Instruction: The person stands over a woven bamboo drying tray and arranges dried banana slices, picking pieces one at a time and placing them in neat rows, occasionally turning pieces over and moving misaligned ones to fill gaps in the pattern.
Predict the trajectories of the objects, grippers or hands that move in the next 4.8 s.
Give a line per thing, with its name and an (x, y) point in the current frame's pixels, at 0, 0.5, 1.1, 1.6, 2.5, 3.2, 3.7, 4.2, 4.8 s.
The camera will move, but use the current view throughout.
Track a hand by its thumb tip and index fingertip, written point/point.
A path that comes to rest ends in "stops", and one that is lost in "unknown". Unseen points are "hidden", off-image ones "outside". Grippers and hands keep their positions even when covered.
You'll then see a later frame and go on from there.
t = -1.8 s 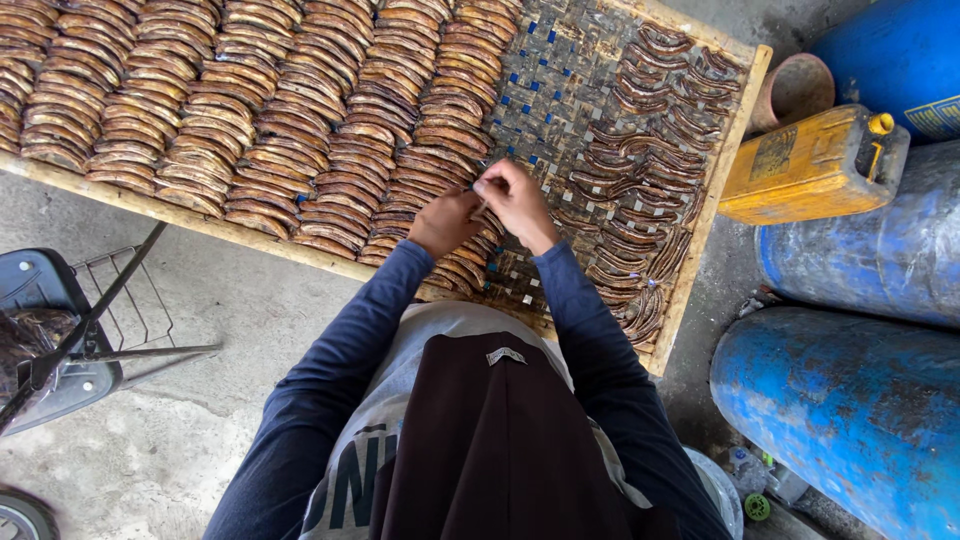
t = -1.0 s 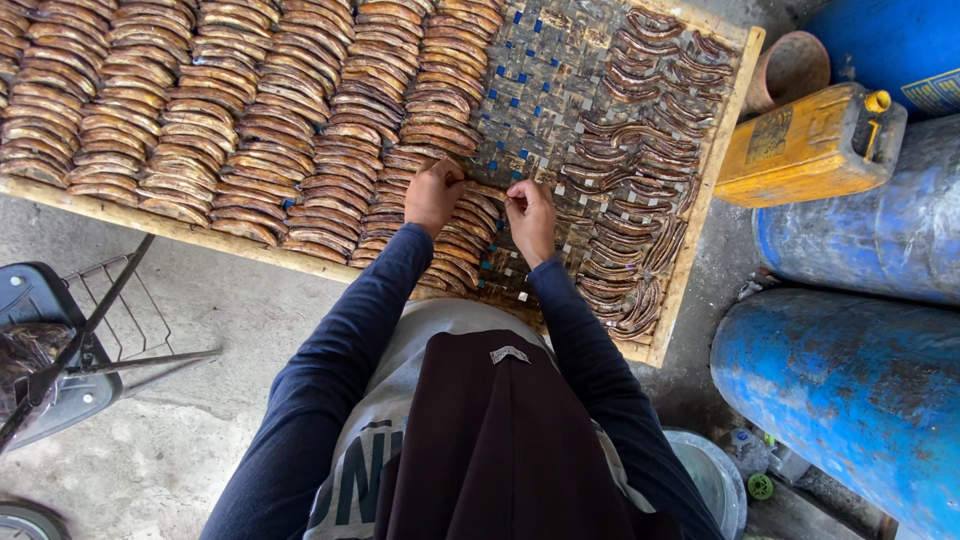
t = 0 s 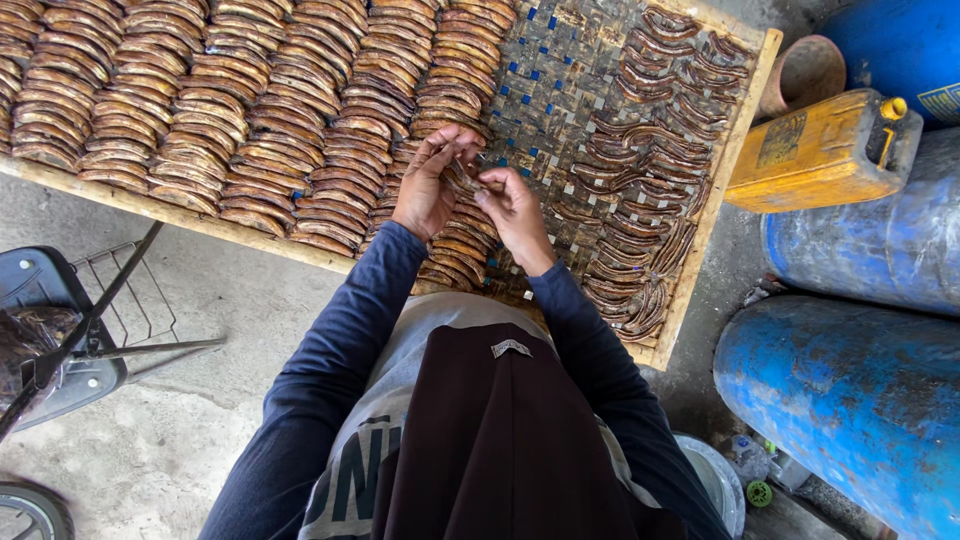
dried banana slice: (466, 177) (490, 175) (494, 155) (492, 167) (499, 185) (495, 191) (495, 191) hidden hidden
dried banana slice: hidden (455, 174) hidden hidden hidden (495, 181) (499, 184) (480, 182) hidden
left hand: (447, 144)/(455, 130) (429, 158)/(440, 145) (498, 157)/(492, 153) (481, 144)/(480, 144) (475, 174)/(469, 168) (464, 174)/(456, 171) (470, 188)/(466, 182) (467, 184)/(462, 178) (420, 122)/(447, 125)
right hand: (476, 194)/(478, 179) (515, 171)/(513, 166) (497, 167)/(507, 129) (500, 183)/(504, 164) (521, 205)/(531, 203) (515, 212)/(520, 212) (522, 218)/(525, 215) (511, 198)/(490, 173) (478, 193)/(490, 176)

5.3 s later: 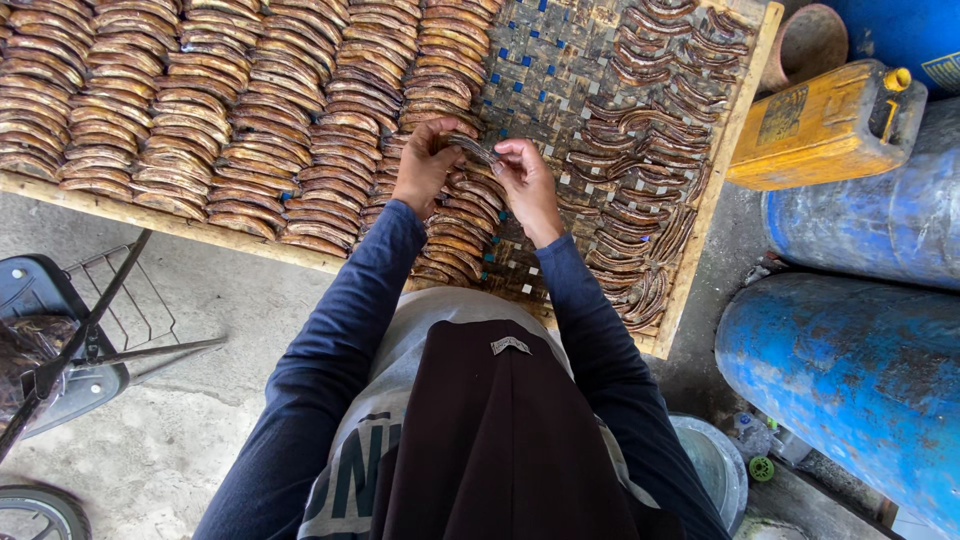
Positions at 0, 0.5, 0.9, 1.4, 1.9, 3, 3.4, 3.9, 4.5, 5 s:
dried banana slice: (473, 147) (480, 149) (479, 146) (488, 173) (482, 172) (491, 161) (499, 170) stops
left hand: (458, 149)/(457, 125) (484, 159)/(469, 115) (451, 155)/(451, 144) (465, 166)/(470, 161) (454, 132)/(460, 115) (466, 155)/(467, 143) (464, 160)/(463, 157) (459, 197)/(456, 188) (458, 243)/(462, 234) (447, 250)/(447, 242)
right hand: (495, 169)/(495, 152) (500, 135)/(493, 146) (499, 166)/(500, 155) (507, 178)/(512, 173) (503, 182)/(506, 167) (511, 163)/(510, 159) (523, 181)/(523, 177) (575, 260)/(580, 252) (647, 303)/(679, 299) (620, 295)/(639, 291)

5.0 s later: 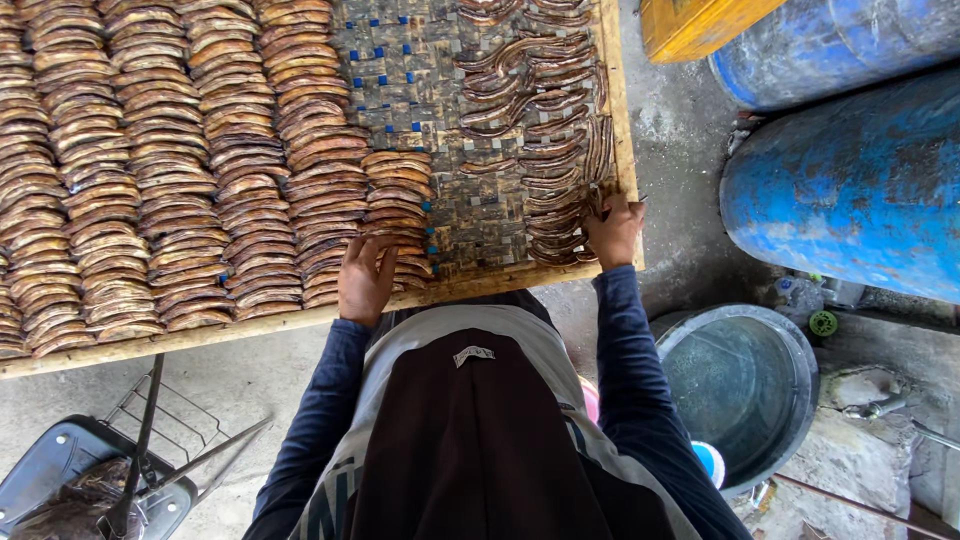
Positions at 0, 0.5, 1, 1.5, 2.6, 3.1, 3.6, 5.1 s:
bunch of dried banana slices: (600, 204) (598, 201) (612, 167) (596, 136) (386, 211) (362, 218) (353, 233) (362, 229)
left hand: (394, 249)/(390, 241) (400, 237)/(398, 230) (400, 234)/(398, 225) (390, 236)/(388, 228) (391, 198)/(395, 173) (359, 195)/(366, 188) (356, 215)/(361, 213) (365, 212)/(365, 203)
right hand: (590, 217)/(606, 205) (587, 216)/(607, 201) (606, 178)/(613, 161) (585, 145)/(616, 124) (449, 201)/(440, 178) (512, 166)/(518, 155) (398, 119)/(402, 110) (396, 127)/(390, 125)

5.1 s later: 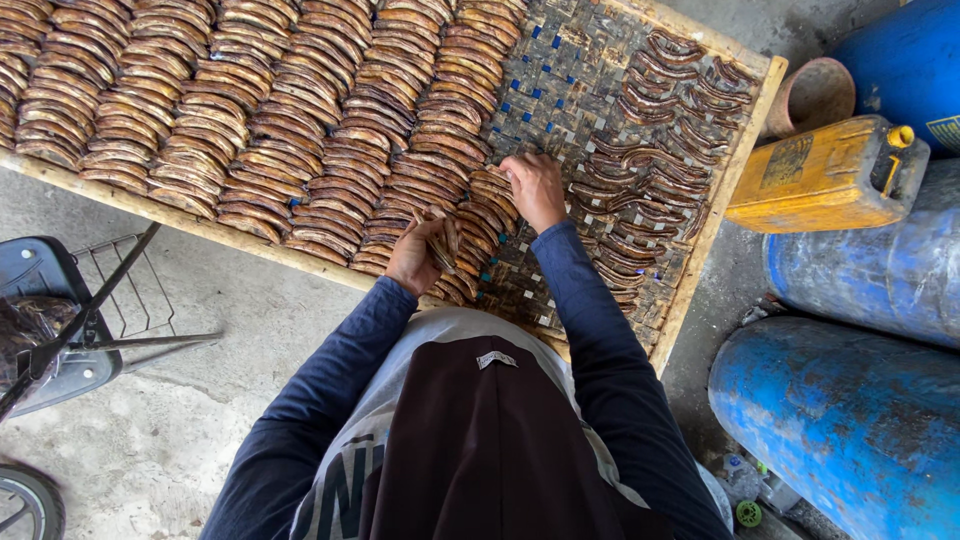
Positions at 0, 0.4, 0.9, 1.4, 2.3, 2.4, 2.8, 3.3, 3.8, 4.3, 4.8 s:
bunch of dried banana slices: (442, 243) (450, 232) (460, 253) (458, 241) (438, 219) (437, 226) (431, 238) (442, 240) (472, 240) stops
dried banana slice: hidden hidden hidden hidden (541, 176) (545, 178) (502, 149) (502, 154) (509, 155) stops
dried banana slice: hidden hidden hidden hidden hidden hidden hidden hidden hidden (496, 216) (514, 195)
left hand: (438, 221)/(442, 213) (451, 212)/(445, 201) (454, 220)/(462, 212) (454, 216)/(453, 210) (428, 194)/(431, 187) (428, 203)/(431, 196) (424, 218)/(427, 212) (430, 218)/(435, 211) (458, 209)/(465, 194) (490, 230)/(491, 229) (467, 224)/(472, 217)
right hand: (505, 167)/(502, 163) (517, 162)/(516, 154) (522, 184)/(522, 173) (516, 163)/(514, 158) (542, 155)/(536, 142) (538, 146)/(537, 132) (499, 139)/(497, 135) (511, 141)/(506, 135) (471, 206)/(462, 182) (495, 207)/(495, 184) (516, 190)/(521, 175)

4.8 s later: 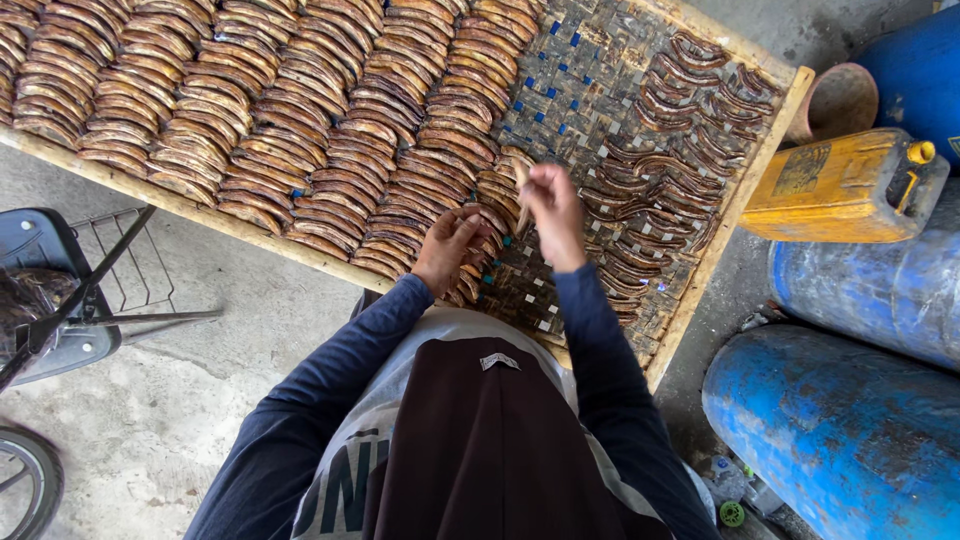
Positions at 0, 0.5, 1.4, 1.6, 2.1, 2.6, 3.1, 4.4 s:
dried banana slice: (522, 195) (506, 138) (525, 145) (525, 145) hidden hidden hidden hidden
dried banana slice: hidden hidden (470, 235) (473, 213) (522, 149) (523, 142) stops
left hand: (472, 221)/(478, 213) (456, 222)/(462, 216) (446, 178)/(481, 176) (476, 187)/(491, 176) (499, 147)/(501, 134) (504, 136)/(501, 129) (487, 155)/(491, 143) (564, 318)/(573, 311)
right hand: (525, 189)/(530, 174) (517, 135)/(513, 127) (483, 216)/(480, 200) (493, 190)/(504, 169) (533, 159)/(539, 144) (535, 150)/(536, 143) (579, 192)/(580, 184) (575, 338)/(585, 318)

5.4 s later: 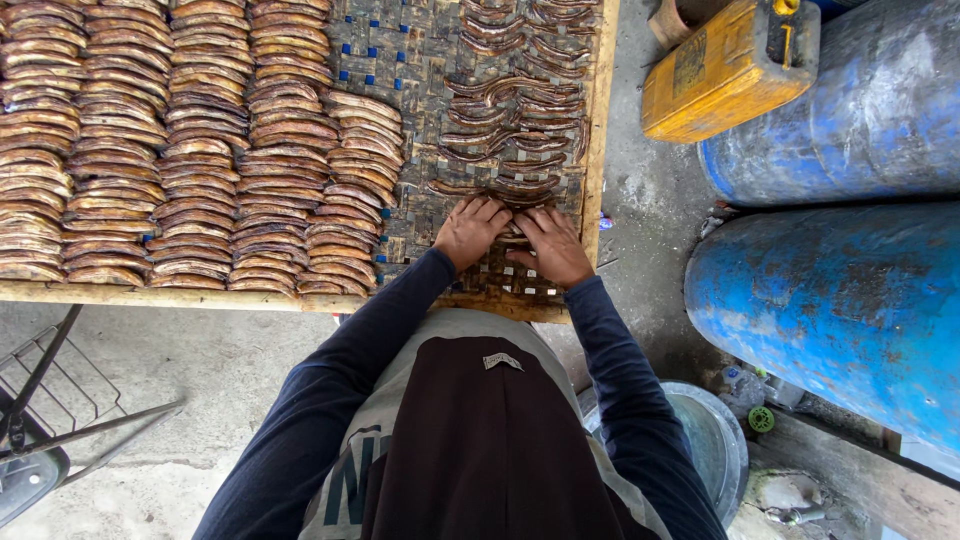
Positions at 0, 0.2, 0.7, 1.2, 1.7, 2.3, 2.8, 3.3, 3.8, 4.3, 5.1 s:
bunch of dried banana slices: (510, 228) (507, 229) (512, 199) (412, 169) (385, 140) (374, 137) (327, 126) (365, 112) (363, 105) (340, 104) (342, 99)
dried banana slice: hidden hidden hidden hidden hidden hidden (375, 114) (390, 110) (400, 124) hidden hidden
dried banana slice: hidden hidden hidden hidden hidden hidden hidden hidden (444, 121) (376, 106) (400, 109)
left hand: (497, 229)/(508, 212) (501, 237)/(505, 212) (505, 211)/(504, 176) (405, 165)/(409, 156) (390, 140)/(390, 140) (381, 137)/(379, 131) (355, 125)/(339, 115) (372, 121)/(351, 105) (373, 120)/(347, 98) (361, 111)/(338, 101) (371, 99)/(348, 99)
right hand: (514, 257)/(521, 218) (518, 244)/(517, 216) (518, 215)/(522, 195) (419, 176)/(413, 154) (401, 156)/(399, 121) (398, 152)/(395, 134) (399, 116)/(402, 109) (393, 120)/(391, 104) (435, 117)/(442, 97) (379, 100)/(374, 89) (437, 117)/(426, 110)

